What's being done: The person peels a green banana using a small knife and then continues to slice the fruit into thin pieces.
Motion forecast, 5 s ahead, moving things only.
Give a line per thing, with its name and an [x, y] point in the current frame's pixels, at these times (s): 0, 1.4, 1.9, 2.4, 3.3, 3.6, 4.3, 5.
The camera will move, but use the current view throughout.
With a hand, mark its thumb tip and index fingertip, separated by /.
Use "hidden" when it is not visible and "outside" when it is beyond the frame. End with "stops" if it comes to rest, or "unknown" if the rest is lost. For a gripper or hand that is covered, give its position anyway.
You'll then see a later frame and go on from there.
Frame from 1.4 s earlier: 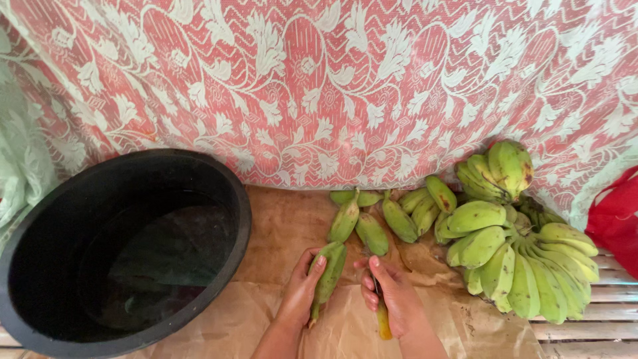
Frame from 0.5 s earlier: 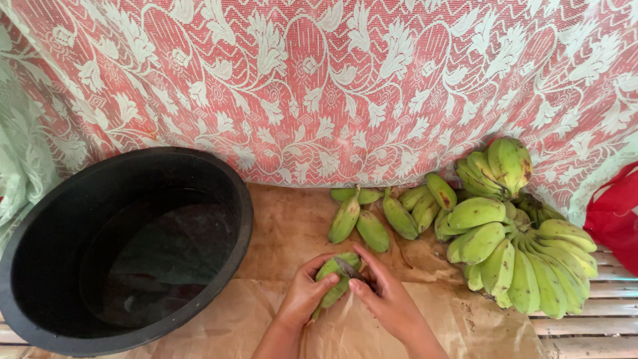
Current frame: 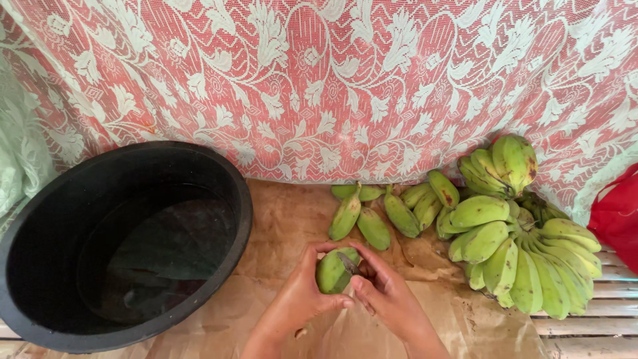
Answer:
green banana: [335, 270] [321, 267] [290, 228] [297, 238] [301, 238] [301, 238] [306, 240] [312, 251]
small knife with yellow handle: [359, 272] [363, 283] [348, 285] [333, 278] [330, 272] [327, 269] [352, 268] [367, 264]
left hand: [347, 302]/[332, 251] [328, 286]/[321, 250] [278, 229]/[273, 220] [289, 239]/[284, 234] [291, 238]/[294, 237] [291, 238]/[297, 239] [290, 237]/[309, 229] [307, 249]/[315, 239]
right hand: [354, 279]/[352, 246] [356, 251]/[351, 259] [345, 255]/[346, 242] [325, 255]/[327, 241] [323, 251]/[326, 229] [321, 251]/[325, 231] [353, 236]/[348, 245] [358, 224]/[357, 236]

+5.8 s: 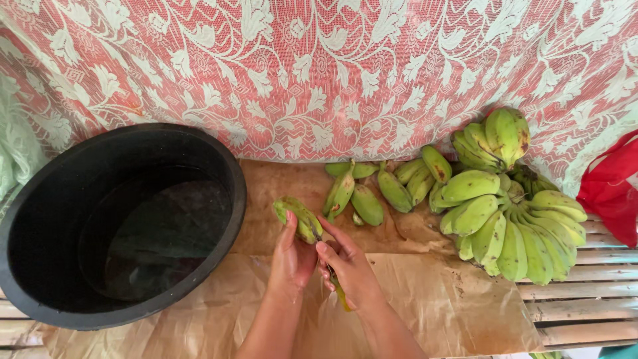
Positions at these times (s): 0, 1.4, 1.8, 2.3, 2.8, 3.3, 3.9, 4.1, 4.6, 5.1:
green banana: [299, 219] [309, 225] [315, 225] [316, 218] [314, 221] [313, 222] [295, 218] stops
small knife with yellow handle: [330, 269] [341, 273] [345, 264] [347, 265] [339, 262] [345, 258] [356, 247] [372, 237] [323, 252] [332, 265]
strip of banana peel: hidden hidden hidden hidden hidden hidden [334, 219] [360, 205] [348, 224] [348, 224]
left hand: [286, 213]/[310, 215] [306, 226]/[315, 205] [318, 232]/[318, 205] [321, 225]/[316, 202] [322, 233]/[312, 203] [317, 234]/[310, 202] [290, 226]/[294, 202] [278, 224]/[286, 202] [282, 220]/[294, 205] [287, 222]/[298, 209]
right hand: [319, 247]/[319, 221] [330, 247]/[324, 224] [343, 239]/[332, 224] [335, 243]/[334, 219] [331, 233]/[330, 215] [340, 230]/[330, 215] [350, 219]/[340, 209] [373, 201]/[366, 197] [307, 257]/[311, 220] [322, 243]/[314, 224]

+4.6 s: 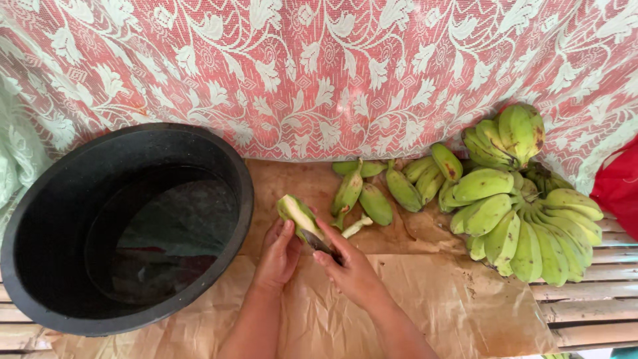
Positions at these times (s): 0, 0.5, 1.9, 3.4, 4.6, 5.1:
green banana: [300, 220] [302, 221] [298, 216] [300, 219] [309, 225] [317, 235]
small knife with yellow handle: [331, 253] [341, 266] [348, 251] [337, 269] [344, 264] [358, 266]
left hand: [289, 221]/[300, 205] [294, 223]/[305, 209] [283, 219]/[295, 198] [283, 218]/[301, 203] [315, 233]/[311, 211] [318, 245]/[317, 211]
right hand: [315, 258]/[318, 221] [330, 244]/[322, 224] [349, 215]/[338, 225] [323, 256]/[321, 224] [329, 244]/[328, 221] [346, 246]/[333, 230]

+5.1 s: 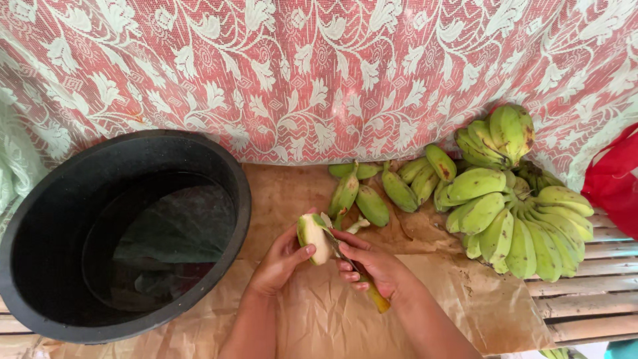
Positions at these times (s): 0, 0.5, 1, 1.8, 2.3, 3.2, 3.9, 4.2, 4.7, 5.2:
green banana: [314, 237] [312, 228] [311, 225] [309, 222] [304, 220] [305, 222] [314, 230] [311, 229] [299, 222] [306, 227]
small knife with yellow handle: [356, 267] [358, 266] [345, 261] [352, 243] [340, 270] [348, 263] [355, 265] [352, 266] [341, 269] [347, 269]
left hand: [315, 247]/[314, 214] [310, 233]/[308, 210] [315, 238]/[306, 205] [303, 231]/[304, 205] [302, 222]/[295, 204] [298, 222]/[298, 204] [305, 233]/[307, 210] [307, 232]/[308, 211] [296, 223]/[296, 208] [301, 225]/[309, 211]
right hand: [343, 247]/[330, 232] [340, 253]/[336, 229] [330, 234]/[325, 212] [345, 213]/[328, 203] [326, 245]/[327, 226] [336, 238]/[331, 244] [344, 241]/[336, 236] [339, 242]/[331, 233] [328, 245]/[323, 228] [340, 244]/[334, 246]

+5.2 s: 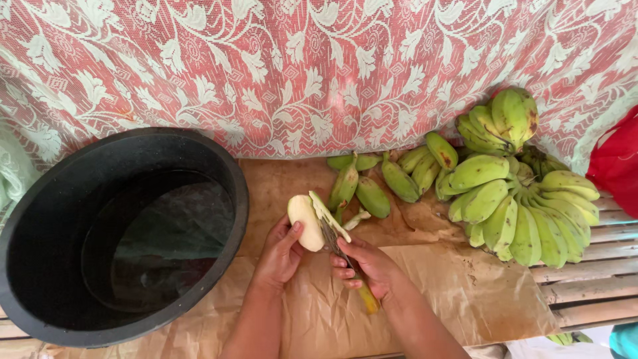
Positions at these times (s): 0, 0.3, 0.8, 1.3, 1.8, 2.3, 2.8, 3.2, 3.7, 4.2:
green banana: [305, 222] [311, 225] [312, 231] [309, 219] [316, 226] [317, 226] [305, 221] [312, 226] [307, 231] [295, 212]
small knife with yellow handle: [348, 263] [348, 263] [355, 264] [368, 260] [350, 255] [365, 247] [331, 255] [341, 256] [349, 254] [324, 262]
left hand: [299, 221]/[307, 206] [308, 227]/[310, 207] [304, 229]/[315, 212] [310, 223]/[301, 202] [316, 232]/[312, 207] [312, 229]/[314, 207] [304, 227]/[303, 203] [318, 234]/[308, 206] [301, 237]/[306, 208] [294, 219]/[285, 199]
right hand: [339, 239]/[334, 241] [334, 236]/[327, 221] [346, 238]/[337, 247] [355, 228]/[352, 212] [336, 228]/[331, 206] [354, 219]/[342, 208] [315, 229]/[314, 204] [330, 224]/[322, 212] [343, 222]/[334, 235] [310, 241]/[313, 214]

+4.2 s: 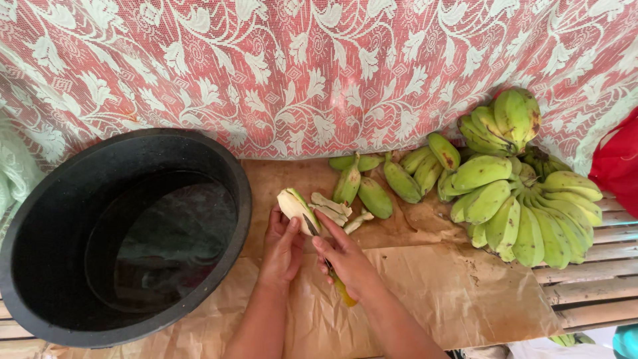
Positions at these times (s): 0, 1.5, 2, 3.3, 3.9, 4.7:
green banana: [298, 211] [301, 216] [306, 219] [320, 232] [295, 211] [305, 216]
small knife with yellow handle: [327, 261] [343, 263] [347, 264] [359, 256] [332, 264] [345, 267]
left hand: [297, 219]/[288, 198] [304, 220]/[299, 203] [308, 223]/[301, 201] [322, 239]/[317, 209] [288, 215]/[292, 198] [300, 219]/[302, 200]
right hand: [313, 241]/[316, 214] [327, 241]/[322, 225] [332, 246]/[325, 224] [347, 232]/[338, 224] [319, 247]/[326, 222] [329, 250]/[328, 226]

